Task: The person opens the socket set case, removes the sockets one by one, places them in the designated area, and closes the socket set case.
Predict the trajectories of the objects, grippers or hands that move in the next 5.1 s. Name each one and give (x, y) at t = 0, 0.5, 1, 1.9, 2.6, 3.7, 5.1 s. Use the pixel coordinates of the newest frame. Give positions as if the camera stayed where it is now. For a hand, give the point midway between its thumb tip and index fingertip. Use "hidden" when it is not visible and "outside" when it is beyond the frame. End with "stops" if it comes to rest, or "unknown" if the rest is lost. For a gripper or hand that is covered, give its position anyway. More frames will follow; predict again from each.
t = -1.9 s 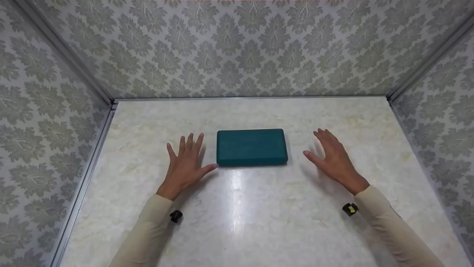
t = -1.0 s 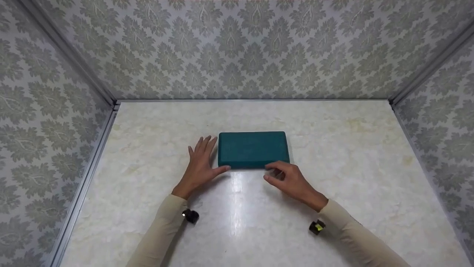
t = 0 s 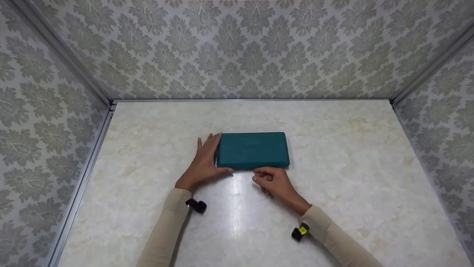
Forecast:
right hand: (249, 173) (249, 172) (252, 165) (253, 164) (253, 166) (264, 171) (287, 149)

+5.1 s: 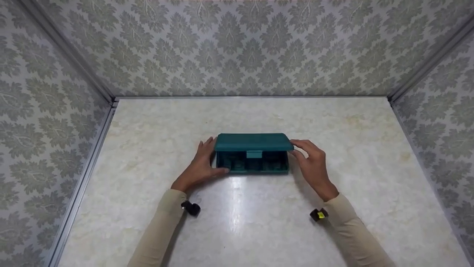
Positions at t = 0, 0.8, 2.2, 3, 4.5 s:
teal plastic socket set case: (253, 154) (252, 150) (252, 143) stops
right hand: (285, 144) (285, 127) (277, 115) (274, 124) (273, 118)

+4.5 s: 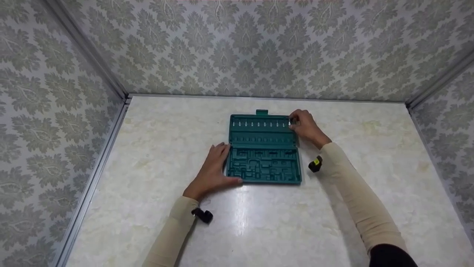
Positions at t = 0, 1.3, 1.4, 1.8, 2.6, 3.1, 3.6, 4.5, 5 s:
small metal bit socket: (290, 122) (302, 121) (305, 124) (312, 139) (313, 146) (313, 147) (313, 148) (313, 147) hidden
right hand: (286, 121) (296, 120) (299, 123) (306, 137) (307, 146) (308, 146) (308, 146) (308, 146) (298, 133)

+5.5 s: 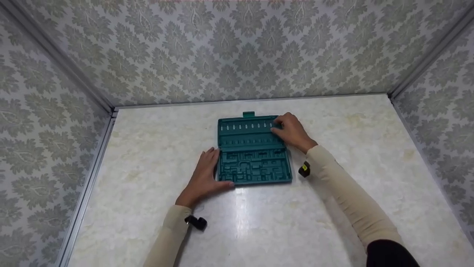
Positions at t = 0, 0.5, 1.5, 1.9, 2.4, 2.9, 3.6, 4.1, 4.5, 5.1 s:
small metal bit socket: (271, 125) (271, 125) (278, 114) (296, 121) (313, 136) (312, 141) (309, 143) (307, 145) stops
right hand: (269, 125) (266, 122) (273, 113) (291, 119) (308, 132) (307, 140) (303, 143) stops

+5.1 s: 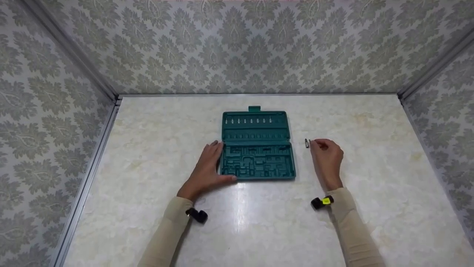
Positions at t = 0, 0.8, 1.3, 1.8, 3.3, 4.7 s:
small metal bit socket: (270, 120) (270, 120) (270, 120) (270, 120) (285, 118) (318, 142)
right hand: (309, 139) (281, 126) (266, 121) (265, 119) (281, 119) (312, 142)

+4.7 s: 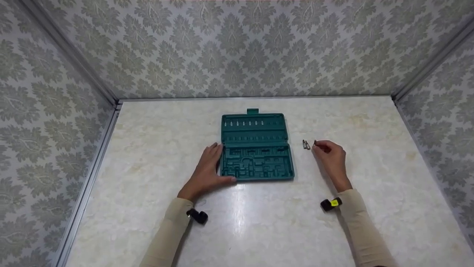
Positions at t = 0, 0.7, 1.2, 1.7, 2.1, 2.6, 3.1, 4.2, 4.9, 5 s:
small metal bit socket: (262, 122) (262, 122) (262, 122) (262, 122) (262, 122) (262, 122) (262, 122) (263, 122) (273, 116) (277, 116)
right hand: (309, 143) (308, 142) (307, 142) (311, 137) (288, 132) (267, 126) (260, 122) (258, 121) (268, 116) (272, 117)

